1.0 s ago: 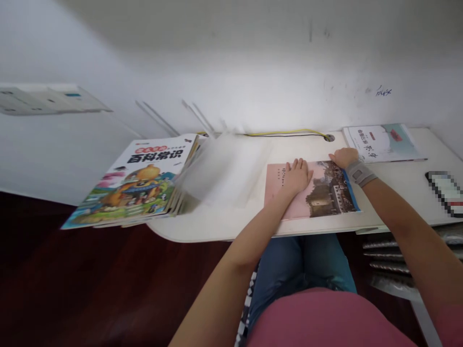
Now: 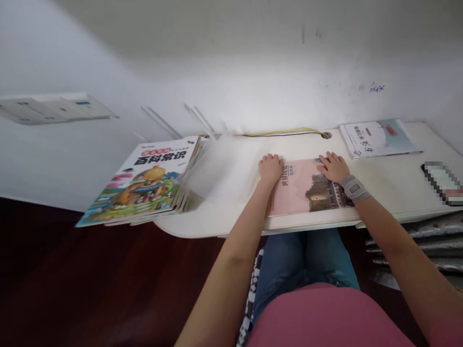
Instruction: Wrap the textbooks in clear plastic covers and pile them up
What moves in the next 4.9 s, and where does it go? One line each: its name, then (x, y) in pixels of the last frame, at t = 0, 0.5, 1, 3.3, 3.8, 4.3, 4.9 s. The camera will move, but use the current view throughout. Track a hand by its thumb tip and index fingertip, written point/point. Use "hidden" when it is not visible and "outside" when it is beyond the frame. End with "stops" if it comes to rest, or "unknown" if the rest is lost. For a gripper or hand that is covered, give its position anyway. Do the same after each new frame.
pink book in clear cover: (307, 186) (305, 188) (308, 187) hidden (379, 138) stops
clear plastic book cover: hidden hidden hidden hidden (240, 171) (225, 178) (277, 153)
left hand: (281, 160)/(278, 160) (267, 168)/(263, 165) (254, 215)/(256, 213) unknown

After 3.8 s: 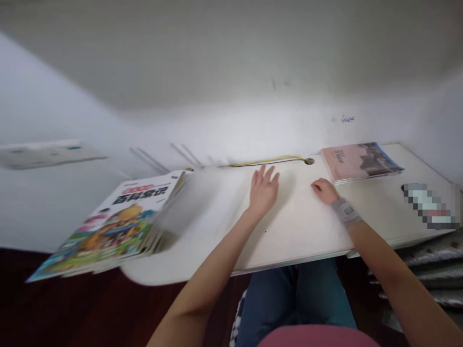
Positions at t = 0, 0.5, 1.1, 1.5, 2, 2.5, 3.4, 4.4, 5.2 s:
clear plastic book cover: (217, 207) (202, 216) (228, 200) (266, 215) (278, 216) (273, 215) stops
white encyclopedia book with orange cartoon house: (119, 222) (119, 222) (119, 222) (119, 222) (119, 222) (119, 222) (112, 226) (52, 194) (277, 215)
left hand: (276, 185)/(278, 176) (221, 217)/(223, 219) (236, 194)/(244, 193) (200, 217)/(204, 210) (223, 230)/(223, 225) (194, 226)/(195, 220) (134, 241)/(138, 240) outside (247, 224)/(251, 216)

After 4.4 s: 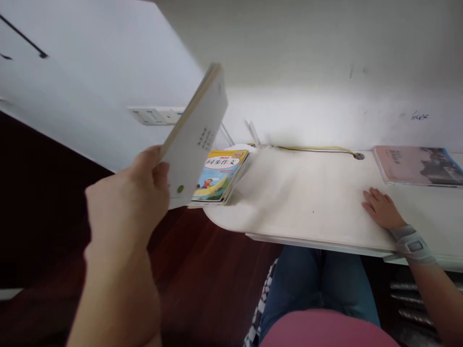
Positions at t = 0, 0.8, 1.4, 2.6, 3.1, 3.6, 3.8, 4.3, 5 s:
white encyclopedia book with orange cartoon house: (195, 140) (323, 197) (300, 196) (297, 194) (296, 192) (299, 191) (307, 192) (314, 195) (316, 194)
left hand: (167, 167)/(162, 152) (298, 198)/(301, 192) (273, 200)/(273, 191) (269, 206)/(268, 201) (271, 207)/(270, 200) (337, 234)/(332, 202) (338, 227)/(342, 206) (361, 232)/(360, 214) (365, 229)/(364, 215)
right hand: (365, 203)/(364, 193) (366, 203)/(365, 193) (366, 204)/(365, 193) (313, 232)/(315, 212) (314, 230)/(317, 212) (332, 216)/(327, 218) (350, 213)/(345, 220) (360, 236)/(365, 217) (362, 234)/(370, 215)

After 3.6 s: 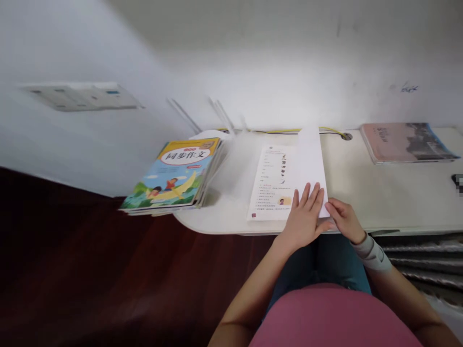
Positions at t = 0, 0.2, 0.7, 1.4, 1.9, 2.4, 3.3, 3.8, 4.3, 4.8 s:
white encyclopedia book with orange cartoon house: (288, 183) (295, 182) (301, 184) (302, 183) (303, 185) (305, 186) (310, 186) stops
left hand: (332, 223)/(325, 190) (331, 215)/(335, 192) (353, 215)/(352, 197) (357, 213)/(355, 198) (353, 213)/(354, 201) (352, 207)/(349, 190) (335, 195)/(326, 174) (337, 197)/(328, 176) (335, 199)/(330, 179) (341, 201)/(334, 182)
right hand: (326, 205)/(320, 207) (344, 200)/(338, 206) (352, 219)/(356, 199) (354, 217)/(361, 197) (352, 222)/(356, 200) (352, 221)/(356, 201) (369, 203)/(372, 188) stops

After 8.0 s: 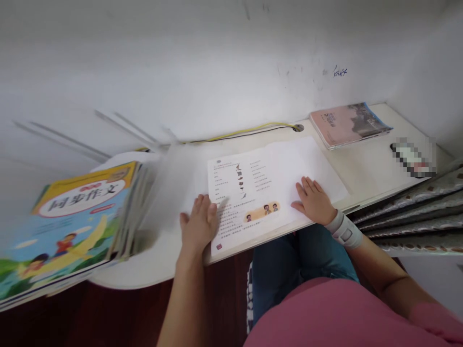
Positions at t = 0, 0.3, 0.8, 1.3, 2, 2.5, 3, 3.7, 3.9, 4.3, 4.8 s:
white encyclopedia book with orange cartoon house: (271, 196) (272, 194) (274, 192) (276, 191) (277, 190) (272, 189) (312, 171) (309, 177) stops
left hand: (211, 204)/(208, 196) (211, 205)/(208, 196) (211, 206)/(209, 197) (212, 206)/(209, 197) (223, 207)/(216, 215) (218, 185)/(218, 195) (303, 155)/(302, 152) (287, 193)/(283, 183) (288, 193)/(282, 183) (295, 191)/(287, 181) (295, 189)/(289, 203)
right hand: (292, 204)/(297, 184) (294, 203)/(299, 184) (296, 203)/(301, 184) (299, 202)/(303, 184) (278, 221)/(282, 196) (273, 218)/(277, 197) (331, 147)/(314, 146) (336, 166)/(333, 158) (340, 165)/(334, 158) (331, 167)/(314, 156) (293, 186)/(288, 165)

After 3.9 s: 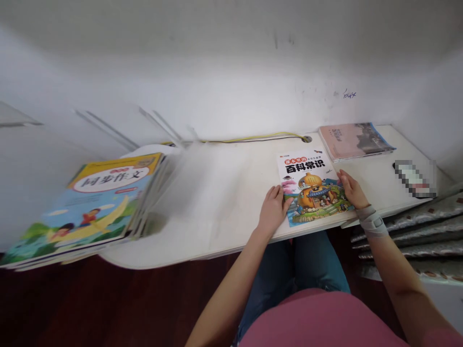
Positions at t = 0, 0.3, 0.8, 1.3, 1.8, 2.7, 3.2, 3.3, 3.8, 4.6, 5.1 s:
white encyclopedia book with orange cartoon house: (311, 186) (309, 186) (311, 186) (304, 186) (296, 188) (303, 189) (304, 190) (303, 191) (296, 192) (296, 190) (292, 192)
left hand: (291, 199)/(286, 189) (298, 196)/(292, 187) (298, 194)/(291, 208) (239, 205)/(232, 194) (250, 211)/(233, 194) stops
right hand: (343, 178)/(338, 170) (334, 177)/(319, 166) (297, 191)/(294, 171) (266, 208)/(265, 192) (252, 205)/(247, 192) (267, 166)/(270, 153) (262, 169)/(266, 156) (261, 167)/(265, 154) (283, 185)/(284, 168) (284, 189)/(278, 176) (287, 201)/(281, 186)

